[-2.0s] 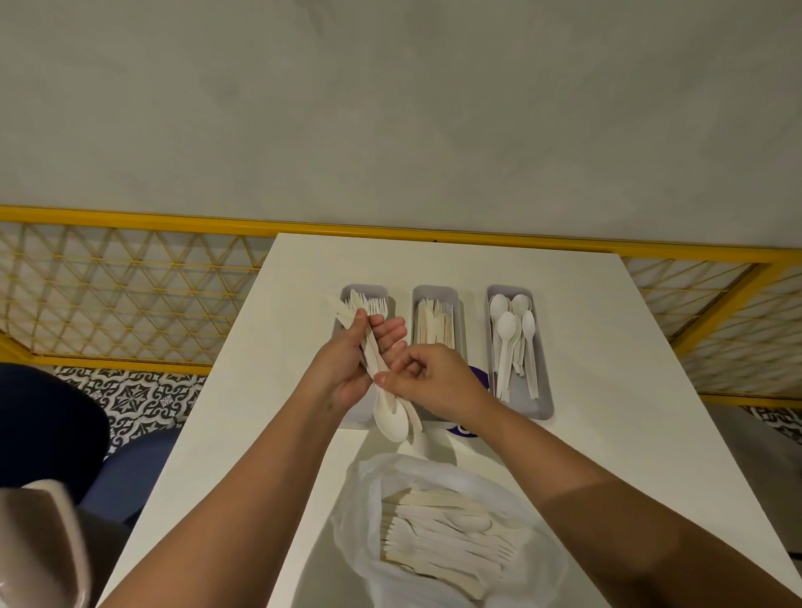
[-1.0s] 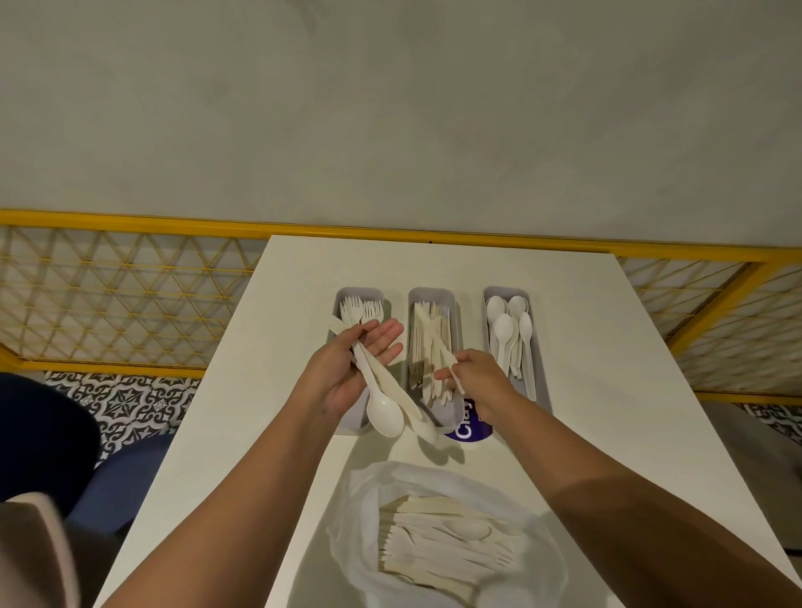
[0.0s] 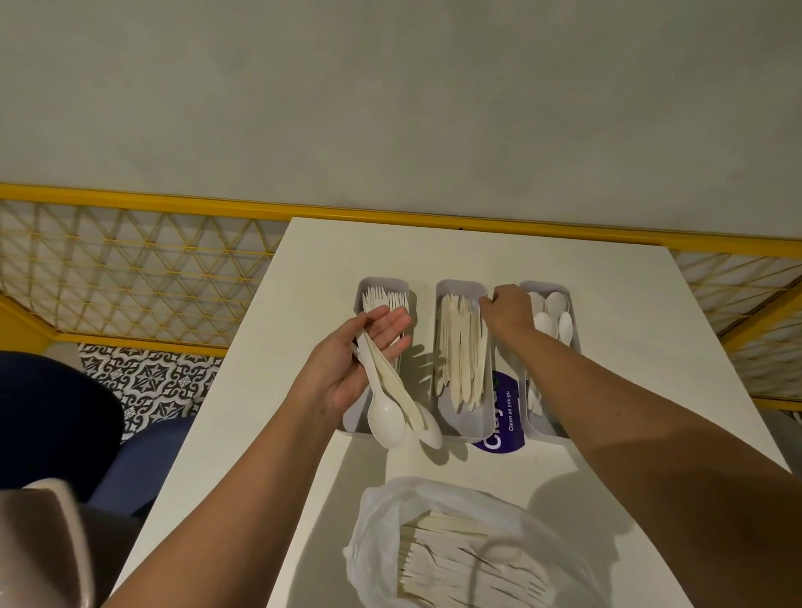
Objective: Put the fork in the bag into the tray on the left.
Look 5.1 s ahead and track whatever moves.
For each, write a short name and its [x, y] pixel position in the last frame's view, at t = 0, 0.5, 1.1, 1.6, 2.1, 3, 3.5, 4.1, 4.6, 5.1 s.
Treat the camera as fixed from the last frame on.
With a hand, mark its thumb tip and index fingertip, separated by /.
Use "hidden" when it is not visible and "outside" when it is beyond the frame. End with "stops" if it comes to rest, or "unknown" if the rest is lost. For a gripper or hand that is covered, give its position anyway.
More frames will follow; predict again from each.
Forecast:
cream plastic knife: [393, 384] [419, 384] [416, 324] [467, 335] hidden hidden hidden hidden hidden hidden
pair of white plastic spoons: [381, 401] [406, 394] [439, 398] [404, 385] [417, 373] [511, 415] [532, 379] [531, 356] [551, 355] [538, 351]
left hand: [373, 315]/[395, 310] [385, 318]/[398, 305] [416, 354]/[436, 328] [365, 355]/[371, 320] [372, 352]/[373, 312] [517, 365]/[527, 397] [525, 394]/[548, 370] [528, 332]/[563, 355] [518, 344]/[522, 350] [525, 409]/[523, 380]
right hand: [484, 294]/[485, 304] [399, 348]/[405, 325] [434, 355]/[429, 351] [479, 357]/[471, 351] [427, 423]/[420, 407] [490, 384]/[486, 432] [542, 395]/[536, 390] [547, 398]/[530, 355] [573, 376]/[559, 354] [555, 367]/[546, 350]

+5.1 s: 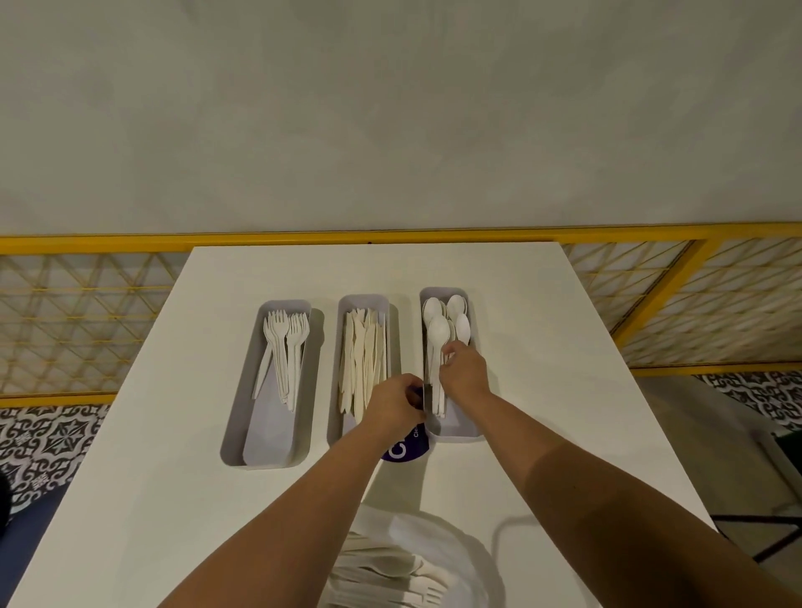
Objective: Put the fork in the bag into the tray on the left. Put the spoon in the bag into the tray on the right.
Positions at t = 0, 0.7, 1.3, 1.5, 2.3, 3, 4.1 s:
white plastic bag of cutlery: [401, 564] [401, 564] [401, 564] [386, 577] [386, 592] [373, 590] outside
bunch of white plastic forks: hidden hidden hidden hidden [347, 585] [359, 558] [304, 486]
left hand: [424, 413]/[422, 385] [378, 468]/[374, 468] outside/[303, 554] [286, 603]/[302, 520] [277, 599]/[291, 516] outside/[292, 530] [328, 472]/[335, 453]
right hand: [452, 368]/[445, 352] [392, 470]/[383, 475] [345, 596]/[340, 551] outside/[331, 527] outside/[356, 569] [352, 604]/[341, 574] [295, 523]/[270, 488]

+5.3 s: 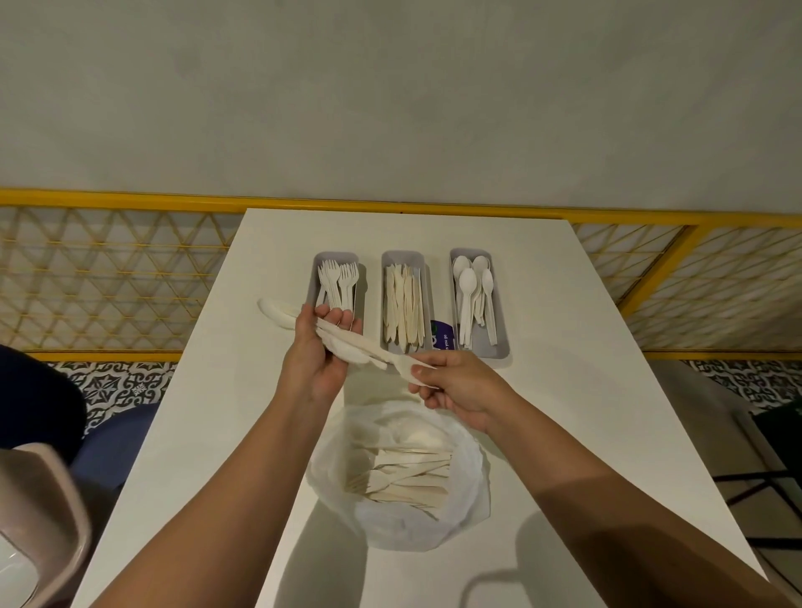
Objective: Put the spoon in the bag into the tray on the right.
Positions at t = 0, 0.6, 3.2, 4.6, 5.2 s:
bunch of white plastic forks: [382, 356] [399, 361] hidden [326, 316] [326, 316]
white plastic spoon: [301, 321] [319, 349] [330, 311] [518, 279] [490, 293]
cream plastic knife: hidden hidden [336, 349] [413, 348] [406, 350]
white plastic fork: hidden hidden [315, 313] [409, 329] [403, 316]
left hand: [309, 301]/[325, 309] [361, 339]/[369, 349] [349, 302]/[351, 312] [438, 316]/[452, 333] [428, 301]/[444, 313]
right hand: [410, 373]/[401, 362] [424, 332]/[417, 322] [338, 290]/[321, 290] [520, 256]/[513, 253] [490, 281]/[496, 267]

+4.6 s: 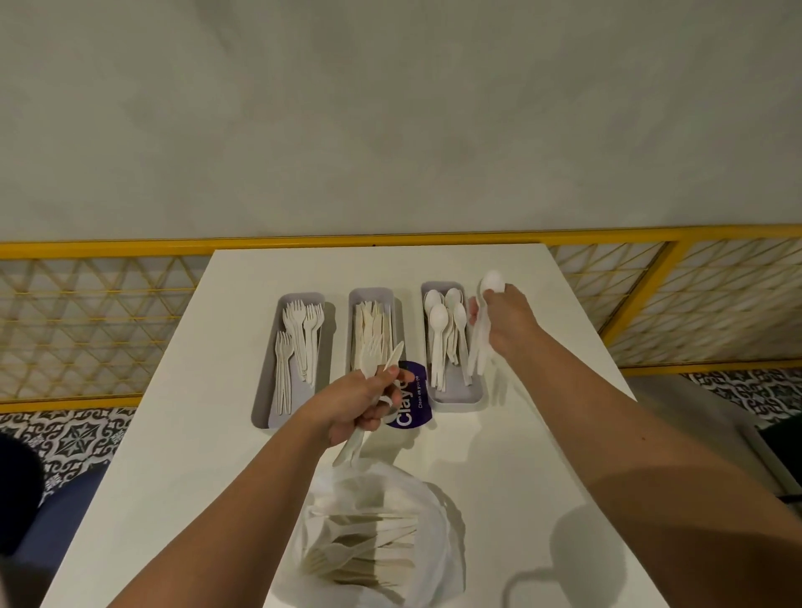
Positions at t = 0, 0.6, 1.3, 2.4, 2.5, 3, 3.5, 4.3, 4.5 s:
white plastic spoon: [482, 320] [462, 331] [461, 360] [461, 350] stops
cream plastic knife: [371, 404] [365, 405] [364, 404] [376, 317] [380, 326] [363, 332] hidden hidden hidden
white plastic fork: [366, 382] [362, 364] [347, 361] [283, 384] [283, 385] [275, 382] [264, 380] [274, 358] [275, 366]
left hand: [396, 366]/[413, 383] [387, 349]/[407, 360] [370, 349]/[395, 356] [307, 368]/[314, 368] [306, 368]/[311, 367] [285, 359]/[292, 363] [262, 346]/[285, 353] [250, 409]/[262, 379] [255, 403]/[260, 379]
right hand: [485, 294]/[476, 292] [460, 318]/[466, 302] [455, 314]/[450, 288] [403, 326]/[401, 321] [394, 336]/[396, 328] [361, 344]/[355, 340] [265, 394]/[267, 400] [282, 391]/[284, 377] [288, 397]/[284, 374]

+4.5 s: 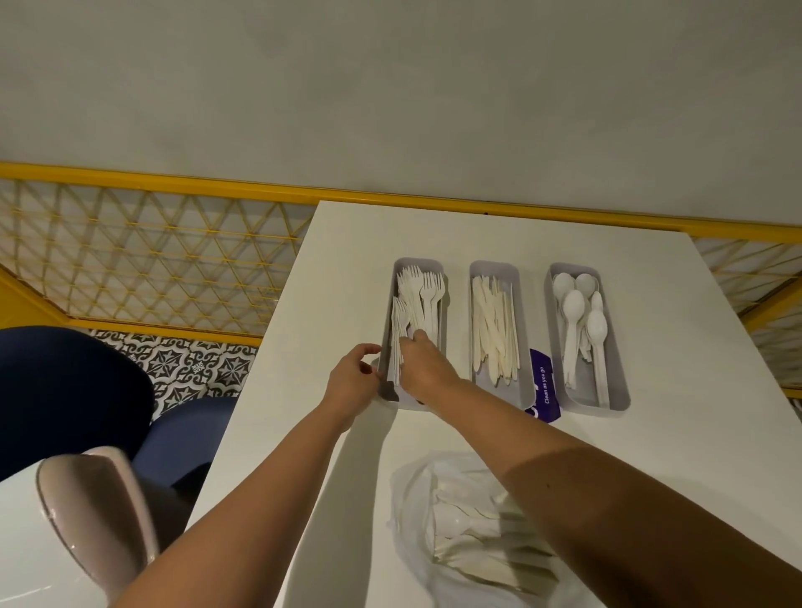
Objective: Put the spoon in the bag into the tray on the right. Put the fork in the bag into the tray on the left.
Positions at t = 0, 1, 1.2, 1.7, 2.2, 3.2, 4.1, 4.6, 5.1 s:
white plastic bag of cutlery: [474, 532] [484, 528] [492, 535] stops
bunch of white plastic cutlery: hidden [481, 522] [488, 533] [495, 534] [537, 470] [508, 433] [474, 399] [442, 361] [444, 354]
cream plastic knife: hidden hidden hidden hidden hidden [526, 428] [513, 387] [515, 331] hidden
white plastic forks: hidden hidden hidden hidden hidden hidden hidden [447, 388] [453, 360]
left hand: [378, 371]/[381, 347] [418, 493]/[431, 501] [428, 496]/[447, 506] [421, 487]/[449, 494] [436, 496]/[454, 484] [539, 451]/[549, 454] [504, 402]/[525, 419] [459, 354]/[474, 366] [463, 339]/[482, 352]
right hand: [409, 370]/[403, 344] [501, 577]/[481, 489] [504, 577]/[497, 526] [512, 568]/[501, 542] [514, 475]/[506, 471] [532, 401]/[521, 414] [511, 372]/[504, 380] [516, 320]/[513, 330] [483, 317]/[466, 307]

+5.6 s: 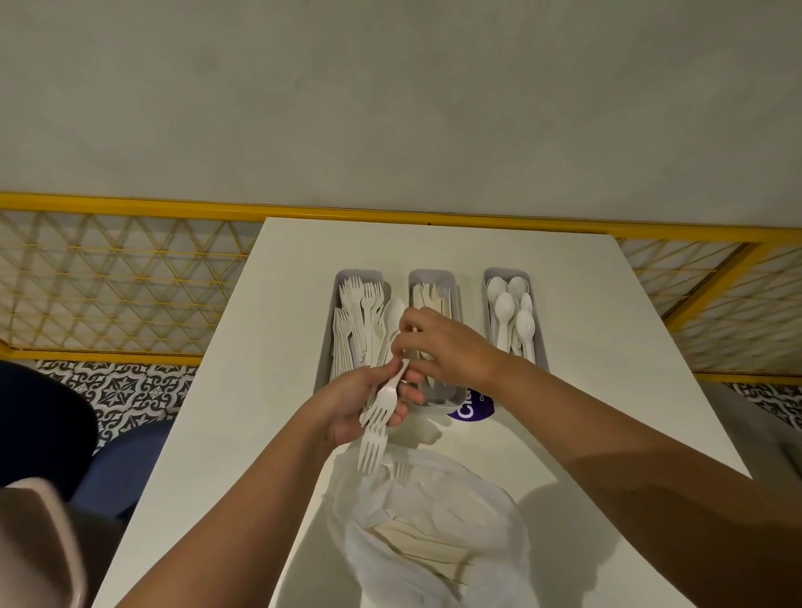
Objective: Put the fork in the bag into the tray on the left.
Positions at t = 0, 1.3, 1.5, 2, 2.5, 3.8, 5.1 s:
bunch of white plastic cutlery: [382, 382] [377, 401] [378, 401] [364, 359] [347, 355] [292, 340] [276, 344]
white plastic forks: [391, 386] [383, 368] [384, 369] [417, 337] [381, 335] [346, 332] [354, 307]
left hand: [403, 359]/[425, 383] [410, 362]/[419, 383] [411, 363]/[416, 388] [391, 345]/[399, 345] [369, 341]/[390, 351] [309, 352]/[307, 373] [278, 341]/[308, 353]
right hand: [406, 359]/[395, 349] [415, 360]/[398, 351] [417, 357]/[400, 344] [404, 337]/[401, 347] [367, 346]/[370, 351] [360, 321]/[366, 324] [357, 352]/[358, 311]

